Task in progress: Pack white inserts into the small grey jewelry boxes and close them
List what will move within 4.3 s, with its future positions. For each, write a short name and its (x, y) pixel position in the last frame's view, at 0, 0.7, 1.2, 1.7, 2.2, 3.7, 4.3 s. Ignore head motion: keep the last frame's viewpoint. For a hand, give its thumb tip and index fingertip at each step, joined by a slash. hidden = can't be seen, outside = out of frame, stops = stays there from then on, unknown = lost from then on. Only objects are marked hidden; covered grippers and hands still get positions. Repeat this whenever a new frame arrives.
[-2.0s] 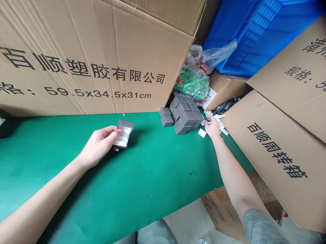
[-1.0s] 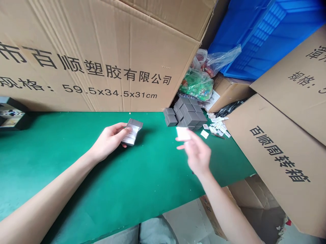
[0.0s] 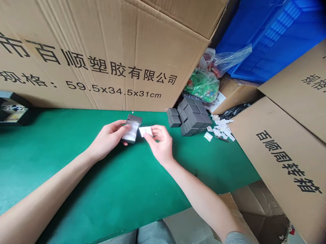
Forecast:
small grey jewelry box: (131, 129) (140, 133) (142, 136) (142, 135) (143, 138) (140, 136) (139, 136)
left hand: (134, 126)/(136, 126) (142, 131)/(142, 129) (142, 135)/(145, 133) (142, 135)/(145, 132) (143, 136)/(147, 136) (134, 137)/(138, 123) (136, 137)/(139, 124)
right hand: (144, 134)/(150, 128) (144, 134)/(139, 133) (146, 133)/(140, 131) (145, 133)/(141, 135) (151, 130)/(150, 126) (152, 135)/(146, 126) (149, 135)/(144, 126)

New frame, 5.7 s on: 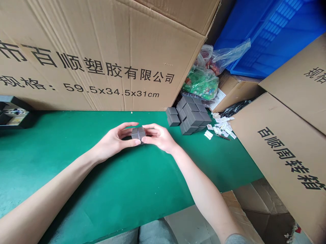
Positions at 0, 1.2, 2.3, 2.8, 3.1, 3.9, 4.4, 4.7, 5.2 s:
small grey jewelry box: (138, 135) (152, 141) (173, 126) (173, 127) (174, 131) stops
small grey jewelry box: hidden hidden hidden hidden outside outside outside outside (123, 136)
left hand: (141, 142)/(139, 125) (135, 131)/(140, 127) (136, 133)/(141, 132) (137, 133)/(141, 134) (136, 134)/(140, 134) (132, 131)/(135, 133) (132, 131)/(136, 133) (130, 130)/(133, 131) (122, 123)/(129, 121)
right hand: (142, 141)/(142, 129) (150, 145)/(146, 136) (174, 132)/(170, 128) (175, 131)/(170, 129) (167, 129)/(165, 125) outside outside outside/(12, 147) (129, 148)/(126, 147)

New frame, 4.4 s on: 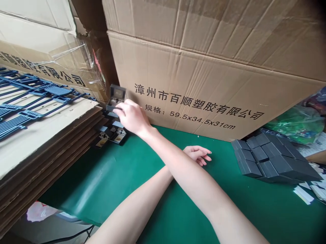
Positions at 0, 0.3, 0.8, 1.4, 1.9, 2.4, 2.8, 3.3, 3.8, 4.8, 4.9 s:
small grey jewelry box: (116, 100) (149, 127) (209, 155) (207, 154) (206, 155) (206, 156) (207, 156) (210, 156) (208, 155) (215, 156) (214, 155)
white insert pad: (304, 195) (304, 195) (304, 195) (304, 195) (304, 195) (298, 194) (298, 193) (278, 203) (219, 163) (216, 158) (217, 157)
left hand: (212, 152)/(210, 154) (208, 150)/(207, 151) (205, 142)/(206, 140) (204, 142)/(203, 142) (204, 142)/(204, 144) (205, 142)/(205, 144) (204, 142)/(202, 144) (205, 143)/(203, 144) (203, 143)/(202, 143) (209, 148)/(208, 147) (208, 146)/(207, 145)
right hand: (114, 108)/(113, 111) (147, 140)/(146, 141) (204, 166)/(200, 164) (213, 170)/(206, 162) (293, 208)/(287, 199) (288, 192)/(285, 188) (294, 192)/(293, 188) (276, 206)/(271, 192) (217, 161)/(217, 154) (221, 163)/(214, 159) (221, 164)/(215, 155)

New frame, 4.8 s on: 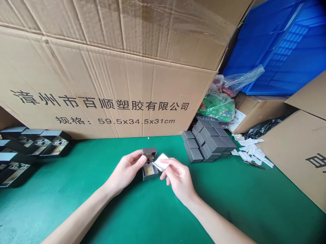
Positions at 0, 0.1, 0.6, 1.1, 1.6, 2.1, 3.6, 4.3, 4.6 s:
small grey jewelry box: (149, 164) (148, 163) (150, 166) (152, 169) (154, 173) (156, 170) (154, 169) stops
white insert pad: (161, 162) (161, 161) (152, 166) (150, 170) (149, 174) (150, 169) (152, 169) stops
left hand: (148, 156)/(154, 152) (146, 154)/(153, 150) (149, 155)/(156, 153) (151, 169)/(160, 154) (153, 182)/(162, 159) (155, 173)/(162, 159) (155, 170)/(159, 157) (156, 168)/(158, 156) (157, 168)/(158, 156)
right hand: (165, 167)/(159, 164) (164, 168)/(159, 160) (157, 184)/(151, 164) (156, 187)/(148, 170) (154, 193)/(146, 178) (154, 188)/(147, 169) (156, 185)/(147, 169) (159, 182)/(154, 178) (158, 179)/(153, 170)

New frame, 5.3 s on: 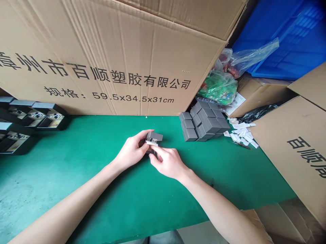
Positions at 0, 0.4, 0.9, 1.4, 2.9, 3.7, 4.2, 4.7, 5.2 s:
small grey jewelry box: (153, 143) (154, 144) (154, 144) (154, 144) (154, 144) (152, 141) (154, 143) (140, 130) (138, 132)
white insert pad: (152, 143) (153, 142) (152, 142) (151, 141) (150, 141) (150, 138) (150, 140) (142, 131) (140, 131)
left hand: (150, 143)/(154, 132) (149, 144)/(154, 131) (149, 143)/(153, 130) (150, 144)/(153, 130) (143, 143)/(153, 128) (144, 142)/(149, 128) (145, 144)/(152, 129) (147, 134)/(144, 124) (147, 136)/(143, 128)
right hand: (151, 155)/(148, 146) (155, 154)/(148, 144) (156, 152)/(150, 140) (154, 153)/(149, 140) (153, 153)/(150, 140) (153, 154)/(151, 138) (153, 153)/(152, 139) (157, 150)/(153, 149) (155, 151)/(152, 149)

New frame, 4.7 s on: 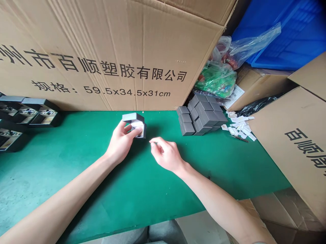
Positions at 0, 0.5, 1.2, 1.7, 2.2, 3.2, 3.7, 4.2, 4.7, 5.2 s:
small grey jewelry box: (135, 125) (133, 127) (134, 127) (130, 127) (134, 132) (147, 138) (148, 137) stops
white insert pad: (137, 126) (135, 126) (135, 127) (133, 127) (136, 131) (146, 137) stops
left hand: (143, 129)/(139, 119) (142, 131)/(139, 123) (146, 135)/(143, 126) (141, 127)/(141, 124) (145, 130)/(142, 125) (149, 138)/(152, 132) (150, 139)/(153, 130) (148, 140)/(152, 132) (146, 140)/(152, 128) (145, 141)/(151, 128)
right hand: (153, 145)/(150, 144) (151, 146)/(148, 144) (151, 147)/(147, 144) (151, 148)/(146, 145) (150, 148)/(146, 146) (149, 152)/(143, 139) (149, 148)/(144, 135) (145, 150)/(146, 133) (146, 150)/(147, 132) (145, 151)/(149, 131)

